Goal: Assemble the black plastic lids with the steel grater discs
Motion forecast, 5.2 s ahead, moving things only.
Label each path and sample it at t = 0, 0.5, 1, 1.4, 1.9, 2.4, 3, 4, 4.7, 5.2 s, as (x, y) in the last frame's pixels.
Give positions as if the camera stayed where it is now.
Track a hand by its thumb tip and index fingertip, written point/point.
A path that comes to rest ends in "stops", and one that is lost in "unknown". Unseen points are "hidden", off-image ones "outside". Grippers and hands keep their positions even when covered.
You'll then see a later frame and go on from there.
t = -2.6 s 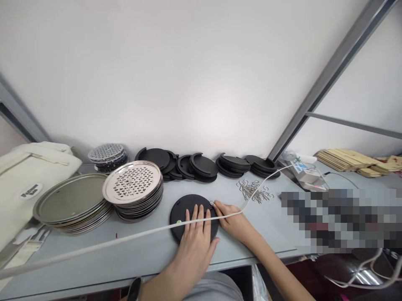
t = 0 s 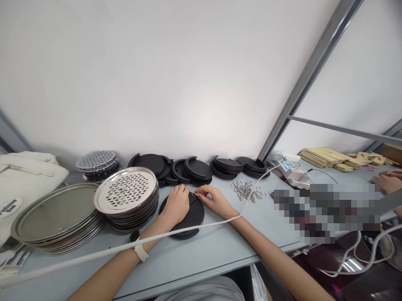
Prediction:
small metal wire hook: (195, 193) (195, 193) (194, 194) (195, 194) (196, 194) (196, 195) (197, 197) (199, 199) (202, 199) (204, 195)
left hand: (185, 196)/(189, 196) (186, 196)/(189, 196) (186, 195)/(188, 195) (184, 194)/(187, 194) (177, 194)/(186, 193) (177, 197)/(186, 193) (176, 198)/(185, 193) (178, 198)/(188, 194) stops
right hand: (198, 194)/(195, 195) (197, 194)/(195, 195) (197, 193)/(199, 198) (197, 195)/(198, 198) (198, 196)/(199, 199) (198, 196)/(199, 200) (199, 199)/(200, 202) (201, 203)/(202, 203) (203, 202)/(202, 201) (206, 194)/(206, 197)

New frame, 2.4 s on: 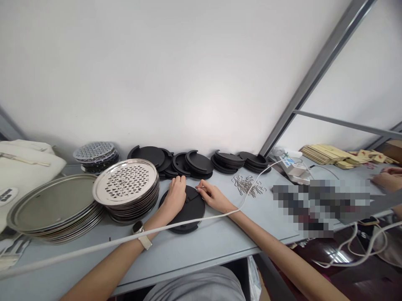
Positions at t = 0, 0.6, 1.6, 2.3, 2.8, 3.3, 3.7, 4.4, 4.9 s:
right hand: (199, 189)/(200, 193) (200, 193)/(201, 196) (201, 196)/(203, 196) (204, 195)/(202, 194) (207, 187)/(207, 191) (204, 190)/(204, 192) (202, 191)/(199, 194) stops

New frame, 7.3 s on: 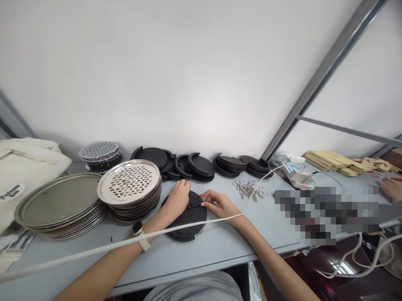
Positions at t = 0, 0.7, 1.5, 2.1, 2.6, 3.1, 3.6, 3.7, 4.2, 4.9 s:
small metal wire hook: (202, 199) (202, 201) (205, 200) (210, 196) stops
left hand: (182, 191)/(190, 191) (182, 191)/(190, 192) (199, 220)/(203, 201) (200, 226)/(208, 202) (199, 227)/(208, 203) (197, 226)/(207, 203) stops
right hand: (202, 203)/(200, 199) (203, 203)/(197, 200) (206, 201)/(210, 207) (210, 196)/(217, 206) (210, 198)/(214, 206) (211, 200)/(215, 208) (211, 202)/(212, 208) (211, 201)/(211, 206) stops

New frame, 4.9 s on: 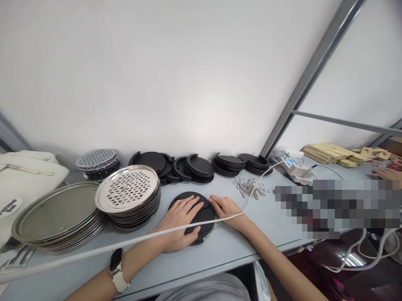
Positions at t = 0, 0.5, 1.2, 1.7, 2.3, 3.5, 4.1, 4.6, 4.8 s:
left hand: (198, 227)/(206, 205) (200, 237)/(209, 208) (199, 247)/(208, 211) unknown

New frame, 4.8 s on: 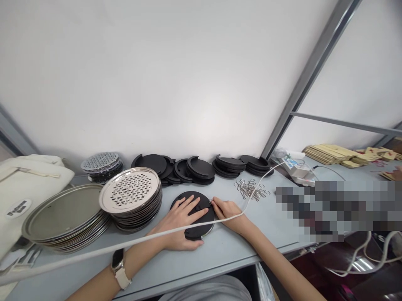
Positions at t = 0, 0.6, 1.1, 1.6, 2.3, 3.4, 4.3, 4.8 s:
black round plastic lid: (192, 217) (186, 209) (190, 216) stops
left hand: (197, 243)/(208, 210) (197, 231)/(202, 201) (196, 243)/(206, 211) (196, 249)/(208, 214) stops

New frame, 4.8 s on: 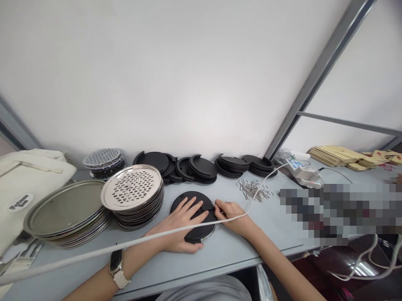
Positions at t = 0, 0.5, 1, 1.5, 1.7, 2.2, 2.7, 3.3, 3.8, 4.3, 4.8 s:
right hand: (216, 207)/(218, 214) (216, 207)/(217, 213) (216, 207)/(218, 214) (215, 206)/(215, 211) (214, 205)/(214, 209) (215, 205)/(216, 212) (216, 205)/(214, 207) (216, 202)/(210, 201) (216, 203)/(211, 204) stops

